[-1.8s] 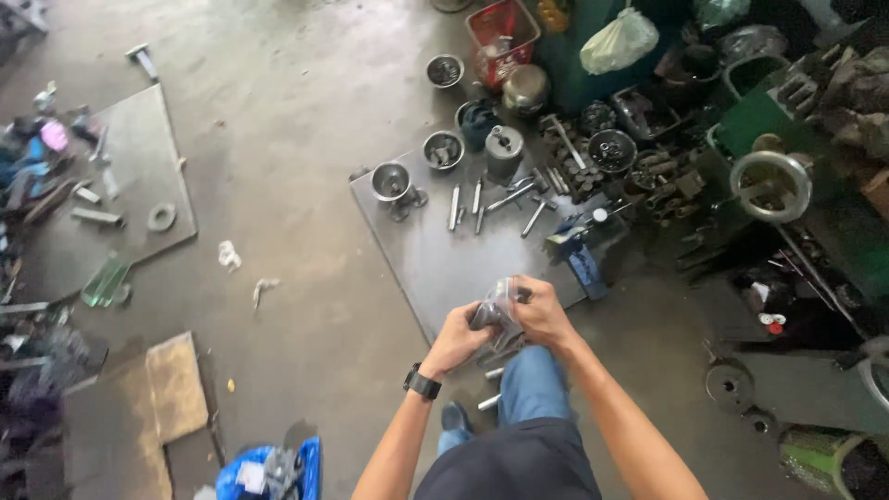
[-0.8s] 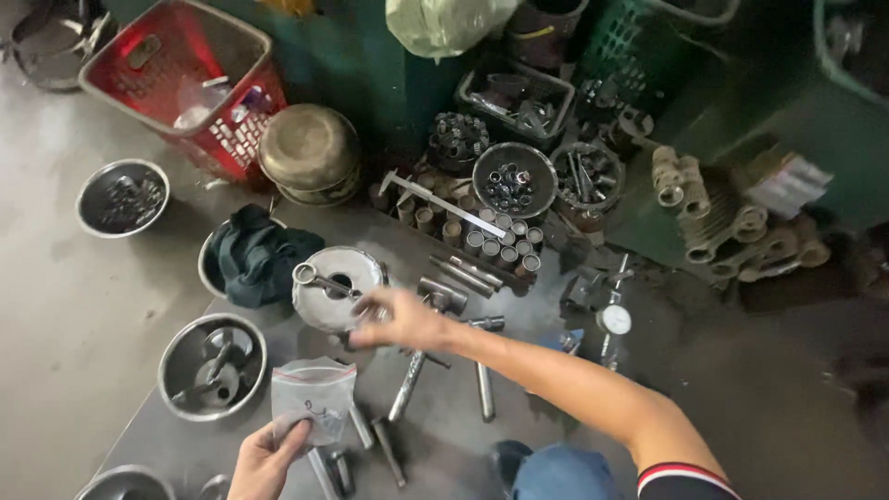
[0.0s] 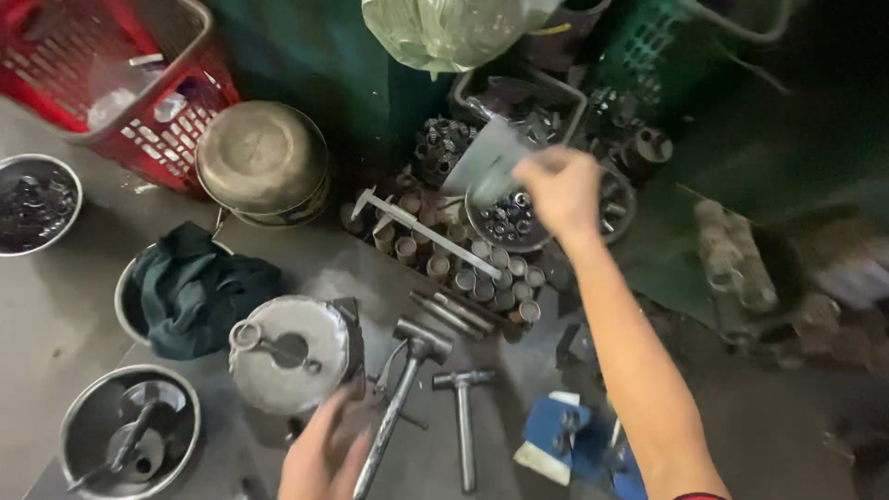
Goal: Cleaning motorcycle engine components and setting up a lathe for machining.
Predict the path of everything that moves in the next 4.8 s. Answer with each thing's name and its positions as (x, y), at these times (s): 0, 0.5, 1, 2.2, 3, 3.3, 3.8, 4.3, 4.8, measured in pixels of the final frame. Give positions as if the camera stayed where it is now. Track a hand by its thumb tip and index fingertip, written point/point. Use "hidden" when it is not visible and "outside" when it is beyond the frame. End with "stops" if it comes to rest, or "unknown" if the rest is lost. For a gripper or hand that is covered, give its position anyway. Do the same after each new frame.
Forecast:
clear plastic zip bag: (489, 161) (574, 138) hidden hidden hidden hidden hidden hidden hidden
short shiny steel pin: hidden hidden (479, 221) outside outside outside outside outside outside
right hand: (521, 172)/(524, 167) (572, 154)/(588, 150) (485, 196)/(471, 184) outside outside outside outside outside outside

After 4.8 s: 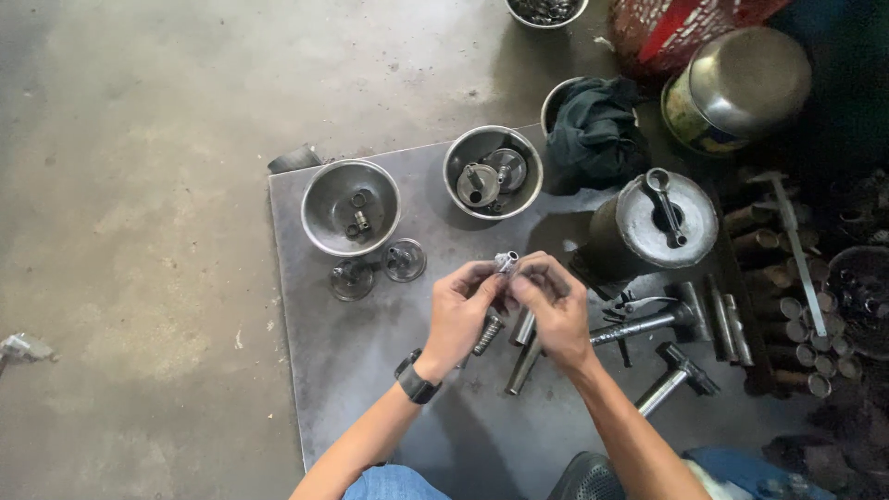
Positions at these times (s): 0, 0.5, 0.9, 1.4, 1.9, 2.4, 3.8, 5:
short shiny steel pin: (507, 261) (521, 268) (517, 272) (511, 274) (515, 280) (514, 276) hidden hidden
small clear plastic wrapper: (501, 261) (522, 261) (518, 266) (512, 267) (509, 272) (502, 277) (494, 258) hidden
left hand: (498, 276)/(508, 273) (499, 283)/(499, 266) (495, 283)/(495, 276) (494, 282)/(490, 275) (498, 291)/(497, 287) (492, 287)/(488, 288) (470, 264)/(473, 264) (491, 271)/(499, 265)
right hand: (512, 284)/(513, 277) (527, 274)/(519, 267) (525, 279)/(518, 265) (524, 279)/(518, 267) (533, 276)/(522, 268) (536, 267)/(523, 264) (556, 274)/(554, 256) (658, 213)/(684, 212)

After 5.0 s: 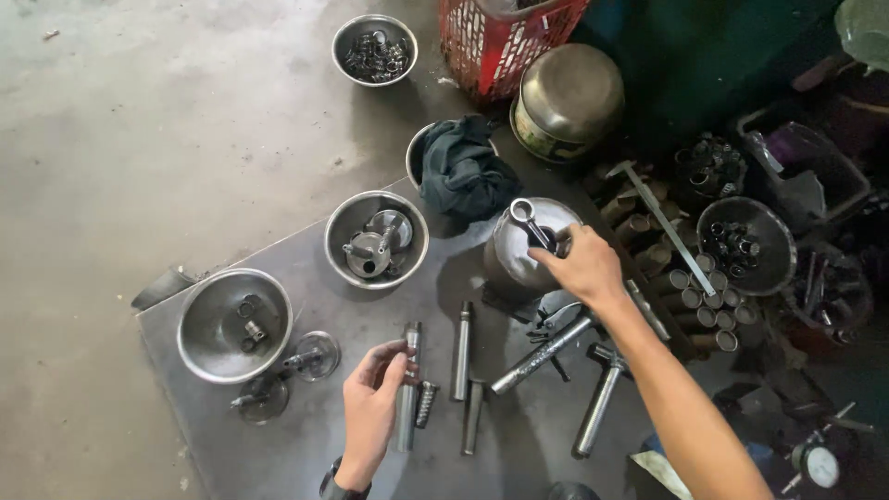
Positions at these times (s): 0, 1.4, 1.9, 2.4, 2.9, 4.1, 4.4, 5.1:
short shiny steel pin: hidden (421, 355) (420, 353) (416, 348) (416, 348) (416, 345) (416, 346) (435, 332)
steel connecting rod: (539, 232) (397, 398) (397, 396) (414, 391) (410, 392) (413, 386) (413, 389) (408, 381)
left hand: (401, 357)/(409, 345) (386, 374)/(415, 350) (392, 374)/(406, 348) (406, 376)/(425, 369) (407, 375)/(420, 369) (407, 370)/(425, 366) (405, 371)/(424, 365) (397, 365)/(416, 353)
right hand: (538, 248)/(559, 239) (421, 379)/(418, 358) (419, 377)/(420, 357) (418, 371)/(416, 350) (426, 373)/(425, 352) (424, 368)/(424, 351) (423, 369)/(421, 350) (446, 343)/(445, 338)

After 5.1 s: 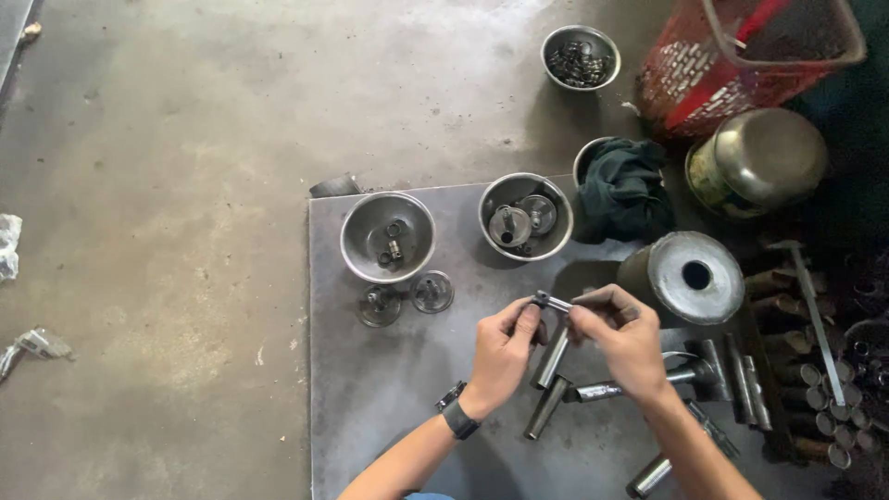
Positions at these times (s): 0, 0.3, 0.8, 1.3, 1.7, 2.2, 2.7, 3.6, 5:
short shiny steel pin: (557, 303) (532, 262) (400, 247) (386, 245) stops
steel connecting rod: (539, 324) (441, 307) (344, 324) (622, 284) (702, 244) (703, 257) stops
dark green cloth: (624, 189) (624, 189) (624, 189) (624, 189) (624, 189) (606, 138) (735, 119) (514, 384) (540, 342)
left hand: (533, 307)/(548, 307) (425, 277)/(445, 278) (336, 301)/(350, 294) (574, 318)/(607, 293) (536, 307)/(549, 280) (470, 298)/(475, 279) (503, 275)/(514, 253) (496, 340)/(505, 348) (490, 352)/(499, 351)
right hand: (577, 310)/(575, 307) (536, 269)/(538, 253) (407, 244)/(421, 237) (642, 261)/(635, 264) (689, 234)/(702, 223) (611, 155)/(618, 155) outside (453, 305)/(452, 295) (380, 239)/(376, 233)

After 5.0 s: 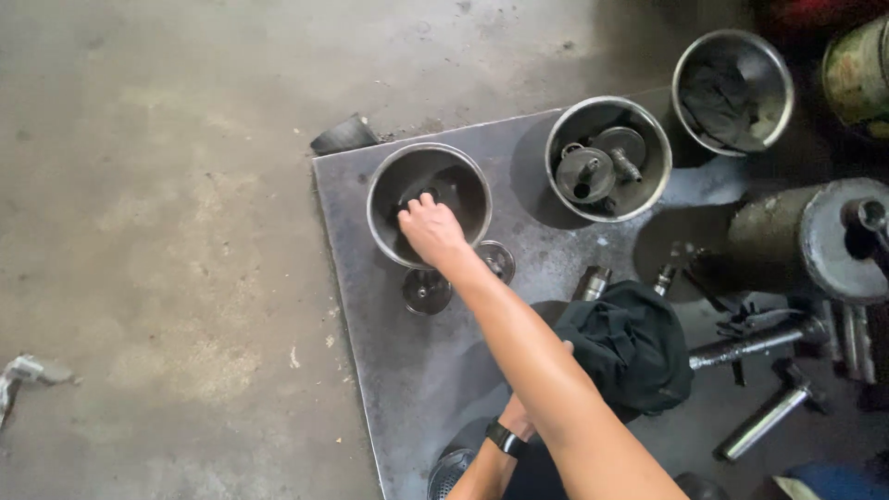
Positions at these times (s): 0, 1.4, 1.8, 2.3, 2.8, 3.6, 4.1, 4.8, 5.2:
dark green cloth: (625, 347) (659, 402) (675, 402) (677, 403) (665, 397) (606, 385) (591, 387) (581, 362) (618, 351)
small needle roller bearing: (411, 203) (713, 348) (681, 359) (717, 354) (712, 362) (588, 288) (563, 310) (512, 221) (448, 227)
left hand: (567, 362)/(575, 358) (611, 335)/(640, 324) (603, 332)/(641, 319) (614, 334)/(649, 322) (619, 338)/(631, 332) (512, 338)/(542, 323) (499, 339)/(530, 324) (514, 346)/(514, 345) (528, 354)/(535, 355)
right hand: (416, 228)/(411, 221) (656, 339)/(665, 321) (676, 366)/(685, 324) (670, 351)/(679, 315) (669, 359)/(670, 328) (579, 294)/(580, 279) (565, 323)/(562, 309) (486, 237)/(499, 226) (436, 321)/(450, 292)

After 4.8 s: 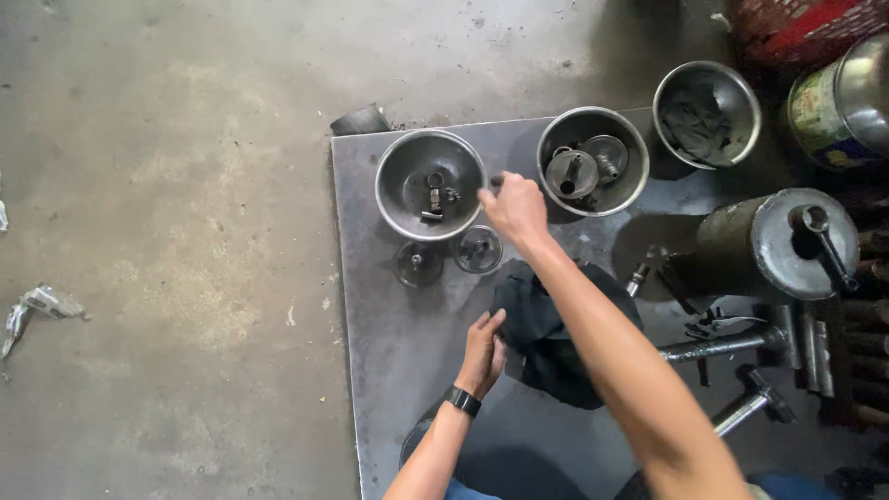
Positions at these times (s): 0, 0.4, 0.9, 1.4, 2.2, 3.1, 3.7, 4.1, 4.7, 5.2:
dark green cloth: (563, 333) (598, 326) (581, 350) (598, 327) (635, 314) (590, 369) (600, 371) (592, 369) (577, 357) (611, 375)
small needle roller bearing: (495, 182) (440, 186) stops
steel crankshaft half: (418, 262) (432, 259) (565, 260) (552, 252) (508, 246) (582, 324) (581, 325) (566, 327) (565, 300) (584, 323)
left hand: (501, 315)/(502, 316) (515, 325)/(522, 328) (531, 315)/(538, 304) (543, 247)/(572, 241) (489, 249)/(517, 244) (574, 345)/(581, 352) (563, 335)/(574, 335) (565, 333)/(571, 340) (548, 321)/(555, 316) (577, 344)/(578, 333)
right hand: (475, 202)/(488, 195) (427, 279)/(443, 256) (573, 250)/(591, 251) (654, 301)/(660, 255) (781, 313)/(783, 299) (631, 319)/(611, 293) (609, 326)/(596, 289) (589, 312)/(577, 285) (616, 310)/(611, 281) (626, 303)/(604, 302)

